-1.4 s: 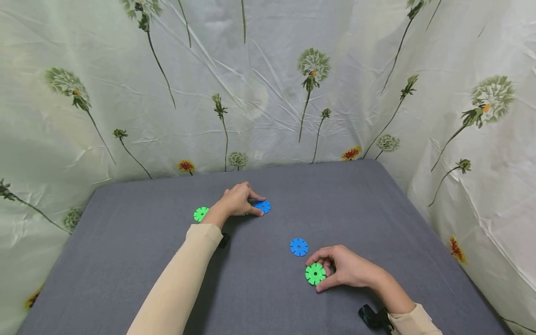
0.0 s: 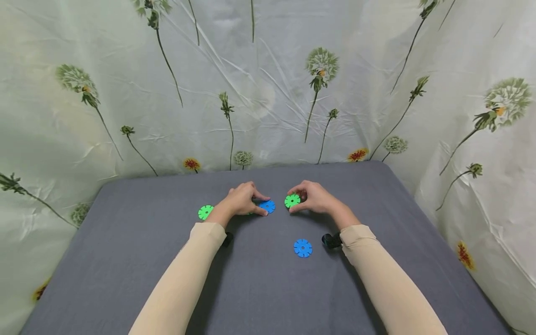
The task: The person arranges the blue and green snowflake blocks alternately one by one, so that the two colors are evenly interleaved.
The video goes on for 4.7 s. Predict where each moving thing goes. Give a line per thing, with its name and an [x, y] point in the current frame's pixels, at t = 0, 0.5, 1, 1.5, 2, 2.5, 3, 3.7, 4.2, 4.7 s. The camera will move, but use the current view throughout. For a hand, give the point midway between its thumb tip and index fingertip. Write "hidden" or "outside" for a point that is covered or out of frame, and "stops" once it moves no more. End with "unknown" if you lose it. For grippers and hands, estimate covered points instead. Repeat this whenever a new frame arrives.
left hand: [266, 207] [266, 208] [266, 207] [266, 207] [267, 208] [279, 204] [286, 206] stops
right hand: [286, 204] [282, 205] [279, 207] [280, 207] [289, 207] [295, 218] [300, 240] [300, 249] stops

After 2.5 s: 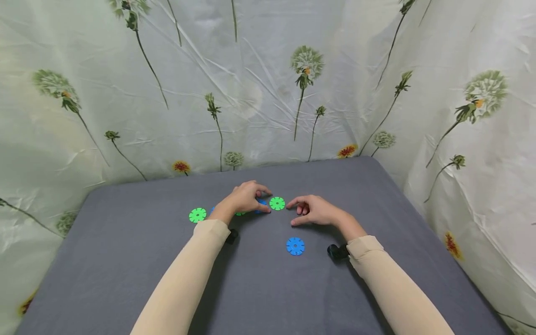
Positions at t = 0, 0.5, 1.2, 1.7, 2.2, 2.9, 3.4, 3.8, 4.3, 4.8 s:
blue snowflake block: [296, 246] [296, 246] [296, 246] [295, 246] [296, 245] [296, 245] [297, 244] [297, 244] [299, 240] [306, 218]
right hand: [286, 217] [291, 239] [291, 248] [292, 249] [292, 249] [289, 249] [291, 249] [292, 249] [293, 244] [301, 220]

